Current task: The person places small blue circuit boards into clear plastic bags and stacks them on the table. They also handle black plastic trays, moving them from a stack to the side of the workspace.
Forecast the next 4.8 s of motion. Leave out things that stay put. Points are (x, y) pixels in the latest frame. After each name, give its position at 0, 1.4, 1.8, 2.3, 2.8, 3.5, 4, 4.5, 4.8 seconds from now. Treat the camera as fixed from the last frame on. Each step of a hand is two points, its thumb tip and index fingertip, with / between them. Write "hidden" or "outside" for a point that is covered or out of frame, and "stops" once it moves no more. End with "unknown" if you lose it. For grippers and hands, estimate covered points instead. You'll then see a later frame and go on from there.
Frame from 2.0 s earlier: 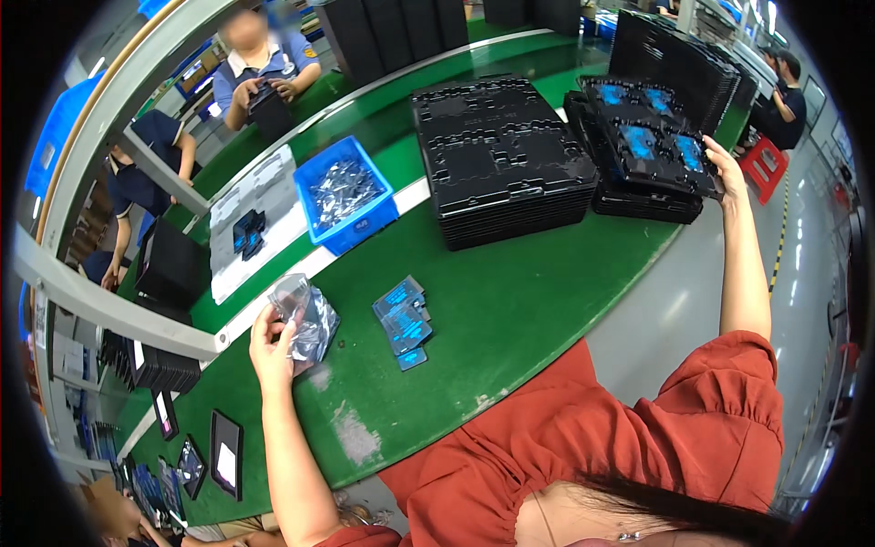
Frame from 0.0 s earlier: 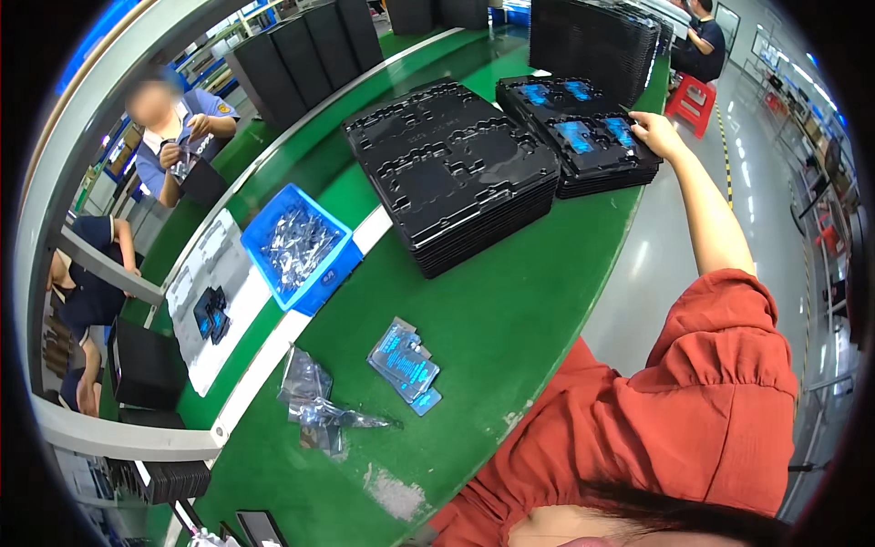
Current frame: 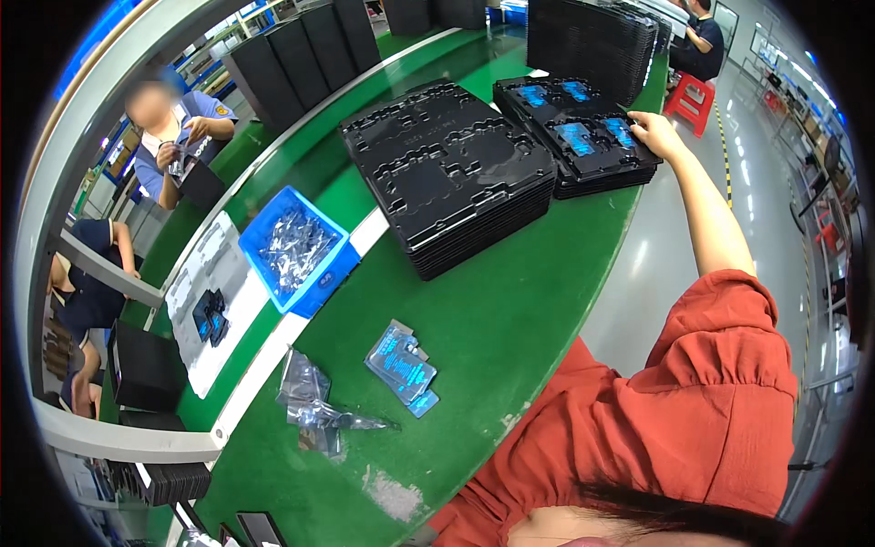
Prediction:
bunch of blue circuit boards: (209, 316) (224, 308) (233, 307) (226, 307) (210, 292) (417, 160) (446, 106) (374, 126) (370, 127)
left hand: outside (298, 466)/(284, 439) (289, 451)/(284, 450) (288, 443)/(285, 442) (287, 439)/(286, 438) (272, 444)/(269, 443) stops
right hand: (634, 126)/(631, 115) (230, 330)/(196, 309) (240, 328)/(200, 313) (231, 329)/(196, 308) (216, 320)/(178, 298) (445, 189)/(375, 140) (469, 135)/(415, 93) (391, 143)/(354, 123) (428, 108)/(423, 93)

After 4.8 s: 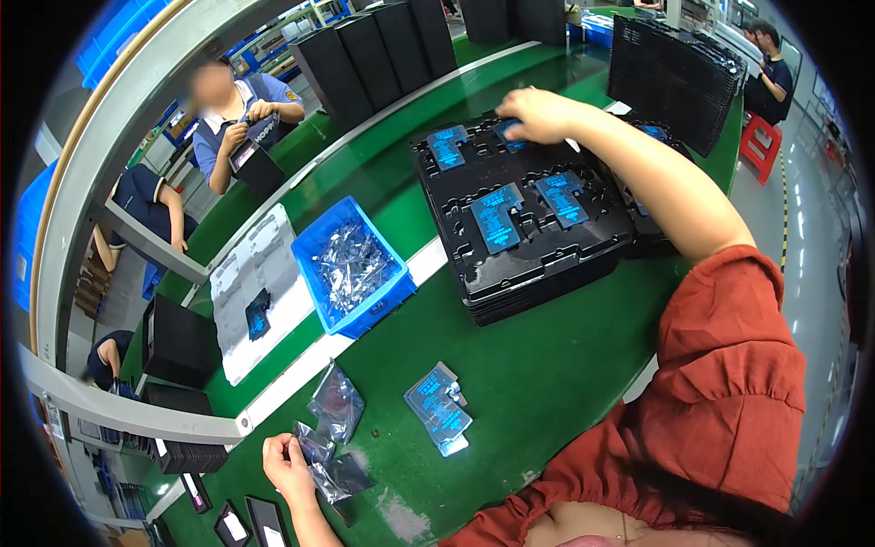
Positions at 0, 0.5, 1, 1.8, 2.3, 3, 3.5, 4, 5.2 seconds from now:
black plastic tray: (517, 194) (517, 194) (517, 194) (504, 162) (622, 123) (642, 159) (648, 156) stops
bunch of blue circuit boards: (447, 148) (447, 148) (447, 148) (441, 141) (568, 76) (604, 127) hidden hidden hidden
bunch of blue circuit boards: (258, 315) (258, 315) (258, 315) (258, 315) (258, 315) (258, 315) (258, 315) (262, 310) (261, 334)
left hand: (291, 443)/(291, 442) (288, 437)/(287, 436) (291, 434)/(290, 432) (291, 431)/(289, 429) (287, 432)/(286, 430) (287, 435)/(287, 433) (297, 433)/(295, 431) (305, 434)/(302, 431) (302, 427)/(300, 424)
right hand: (508, 134)/(503, 116) (438, 166)/(433, 139) (474, 237)/(452, 192) (567, 142)/(567, 121) (685, 134)/(669, 121) (695, 169)/(697, 159) (314, 265)/(282, 247) (290, 309)/(250, 297) (282, 348)/(248, 313)

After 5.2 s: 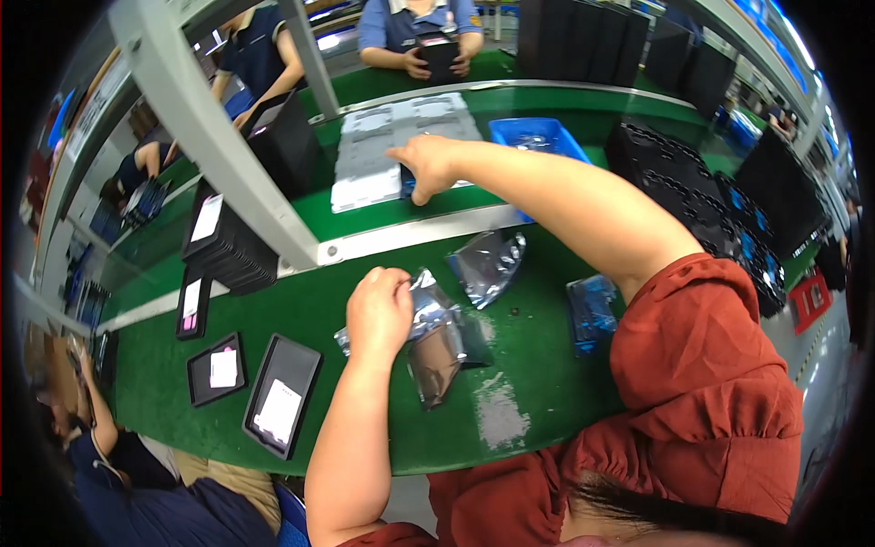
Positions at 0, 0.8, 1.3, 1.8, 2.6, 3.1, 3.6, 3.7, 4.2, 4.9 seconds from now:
black plastic tray: (670, 185) (670, 185) (670, 185) (670, 185) (670, 185) (670, 185) (670, 185) (670, 185) (664, 172) (742, 235)
bunch of blue circuit boards: (409, 179) (693, 196) (697, 169) (656, 140) (634, 140) (634, 140) (634, 140) (634, 140) (626, 130) (731, 195)
silvery bag with circuit board: (420, 304) (399, 305) (387, 308) (384, 312) (386, 307) (390, 306) (392, 302) (389, 301) (388, 296) (369, 297)
left hand: (404, 286)/(403, 283) (378, 290)/(377, 286) (368, 293)/(369, 290) (363, 296)/(364, 294) (364, 294)/(365, 289) (368, 292)/(368, 289) (370, 288)/(369, 285) (368, 289)/(368, 286) (368, 282)/(367, 280) (353, 282)/(350, 280)
right hand: (423, 202)/(397, 157) (694, 227)/(672, 161) (692, 190)/(675, 141) (649, 160)/(634, 115) (664, 163)/(662, 147) (626, 155)/(623, 142) (705, 217)/(712, 207) (704, 218)/(713, 213) (714, 183)/(711, 166) (777, 270)/(777, 262)

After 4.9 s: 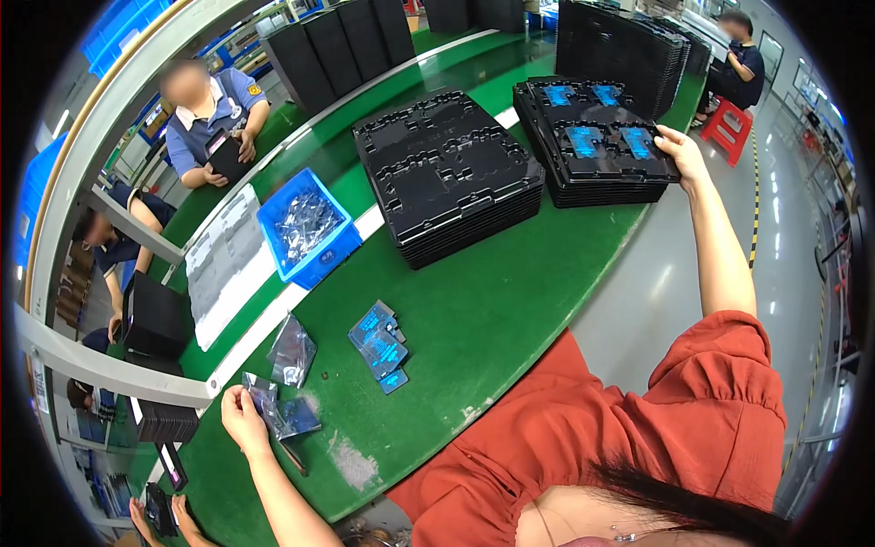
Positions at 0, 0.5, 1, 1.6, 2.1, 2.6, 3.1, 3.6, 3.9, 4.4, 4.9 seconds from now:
bunch of blue circuit boards: (379, 342) (379, 342) (385, 355) (387, 318) (448, 150) (448, 110) (376, 137) (382, 135) stops
right hand: (655, 137)/(654, 127) (627, 138)/(627, 121) (409, 377)/(358, 327) (406, 336)/(344, 276) (468, 178)/(413, 124) (463, 139)/(419, 94) (379, 157)/(357, 126) (437, 128)/(421, 112) (381, 165)/(363, 145) (445, 171)/(420, 142) (492, 134)/(501, 106)

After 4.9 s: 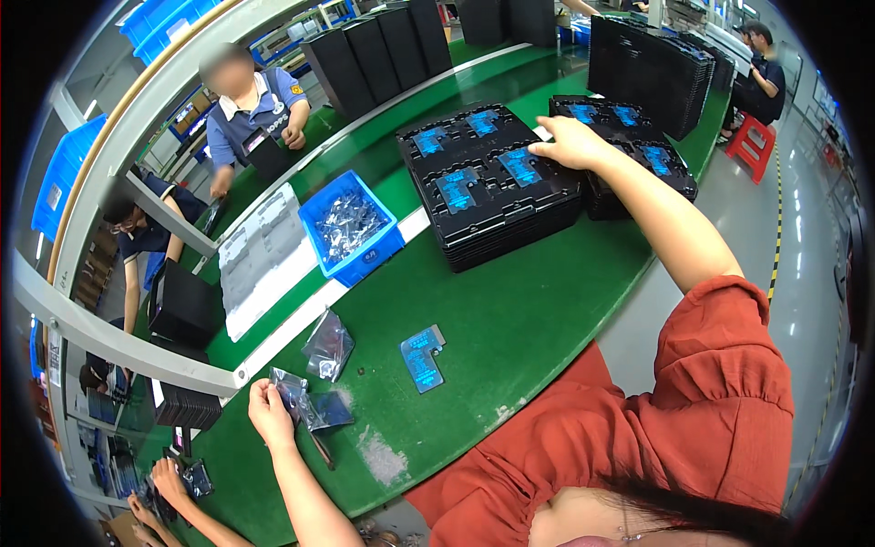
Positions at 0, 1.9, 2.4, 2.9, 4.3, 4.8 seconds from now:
black plastic tray: (484, 164) (615, 143) stops
silvery bag with circuit board: (290, 391) (289, 418) stops
silvery bag with circuit board: hidden hidden (202, 466) (257, 440) (250, 456) (250, 456)
translucent antistatic bag: hidden hidden hidden (276, 447) (394, 420) (393, 447)
small blue circuit board: hidden hidden hidden hidden (391, 417) (400, 441)
left hand: (269, 388)/(270, 385) (217, 418)/(211, 414) (210, 456)/(192, 465) (250, 429)/(232, 427) (377, 379)/(374, 380) (375, 393)/(379, 402)

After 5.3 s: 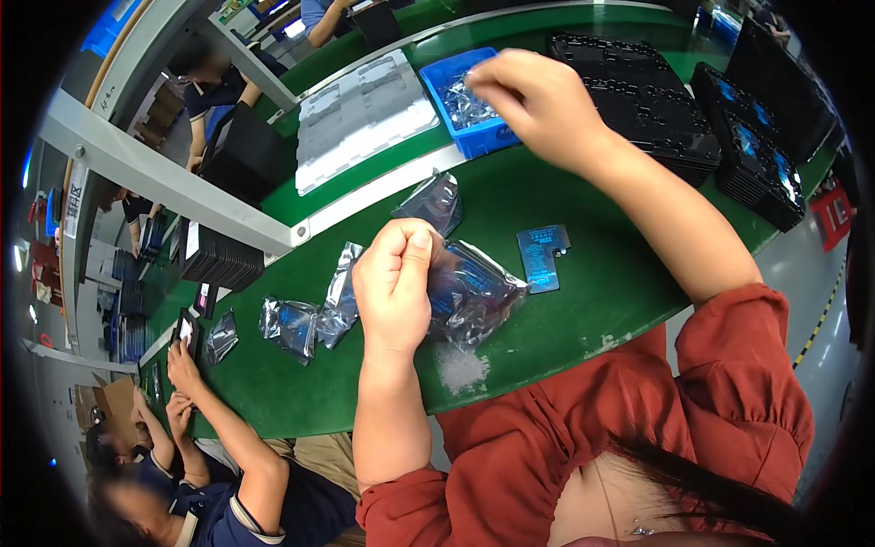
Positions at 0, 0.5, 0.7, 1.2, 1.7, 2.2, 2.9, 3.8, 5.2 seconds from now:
silvery bag with circuit board: (340, 291) (340, 291) (340, 291) (340, 291) (340, 291) (340, 291) (340, 291) (340, 291) (412, 251)
translucent antistatic bag: (472, 293) (472, 291) (483, 291) (498, 276) (483, 260) (405, 261) (460, 311) stops
small silvery plastic bag: (220, 338) (220, 338) (220, 338) (220, 338) (220, 338) (220, 338) (220, 338) (228, 325) (279, 332)
small blue circuit board: (468, 287) (471, 281) (483, 284) (500, 285) (545, 308) (524, 324) (535, 265) hidden hidden
left hand: (423, 228)/(434, 245) (422, 239)/(432, 244) (449, 245)/(454, 246) (487, 270)/(493, 256) (459, 243)/(457, 239) (359, 239)/(355, 224) (407, 235)/(412, 209) (230, 315)/(203, 320) (392, 234)/(348, 197)
right hand: (484, 88)/(476, 81) (496, 265)/(490, 260) (495, 248)/(496, 253) (497, 235)/(501, 249) (498, 213)/(499, 205) (539, 326)/(497, 310) (534, 222)/(531, 198) (494, 315)/(481, 305) (457, 259)/(449, 238)

